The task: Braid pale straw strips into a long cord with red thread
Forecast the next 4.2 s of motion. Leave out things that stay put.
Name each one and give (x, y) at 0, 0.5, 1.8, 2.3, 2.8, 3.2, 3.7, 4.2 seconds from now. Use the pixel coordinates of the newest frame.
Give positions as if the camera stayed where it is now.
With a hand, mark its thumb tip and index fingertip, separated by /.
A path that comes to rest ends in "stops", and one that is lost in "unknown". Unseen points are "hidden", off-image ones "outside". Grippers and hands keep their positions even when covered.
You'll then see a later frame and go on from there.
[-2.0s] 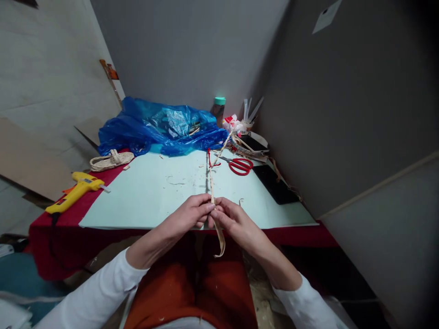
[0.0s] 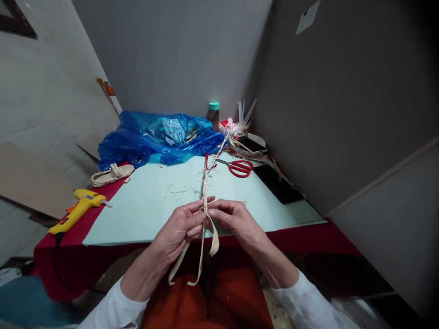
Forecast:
braided pale straw cord: (206, 196) (208, 197) (199, 192) (202, 193) (201, 190) (201, 188) (206, 183) (215, 193)
red-handled scissors: (236, 167) (236, 167) (243, 183) (222, 218) (218, 214) (243, 186) (241, 177) (241, 177)
left hand: (212, 212)/(216, 200) (213, 211)/(212, 207) (204, 203)/(206, 208) (207, 202)/(207, 205) (208, 201)/(209, 208) (205, 201)/(204, 208) (213, 192)/(212, 201) (220, 204)/(216, 212)
right hand: (208, 211)/(203, 213) (212, 211)/(212, 215) (248, 193)/(247, 179) (216, 236)/(217, 212) (216, 219)/(214, 216) (246, 193)/(248, 188) (257, 171)/(256, 173) (275, 165)/(273, 166)

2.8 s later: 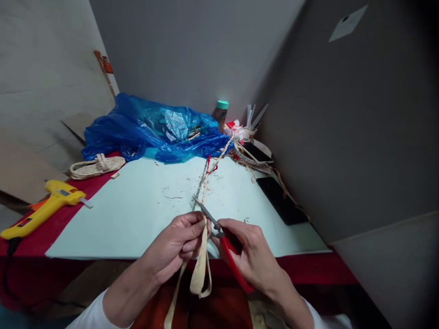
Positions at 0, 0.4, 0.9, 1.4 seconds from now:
braided pale straw cord: (204, 205) (204, 202) (210, 195) (218, 208)
red-handled scissors: (223, 239) (249, 202) (246, 191) (246, 191)
left hand: (211, 222)/(211, 228) (208, 220)/(204, 227) (217, 208)/(214, 218) (223, 223)/(217, 231)
right hand: (218, 241)/(214, 237) (250, 209)/(252, 203) (263, 185)/(260, 186) (280, 180)/(278, 180)

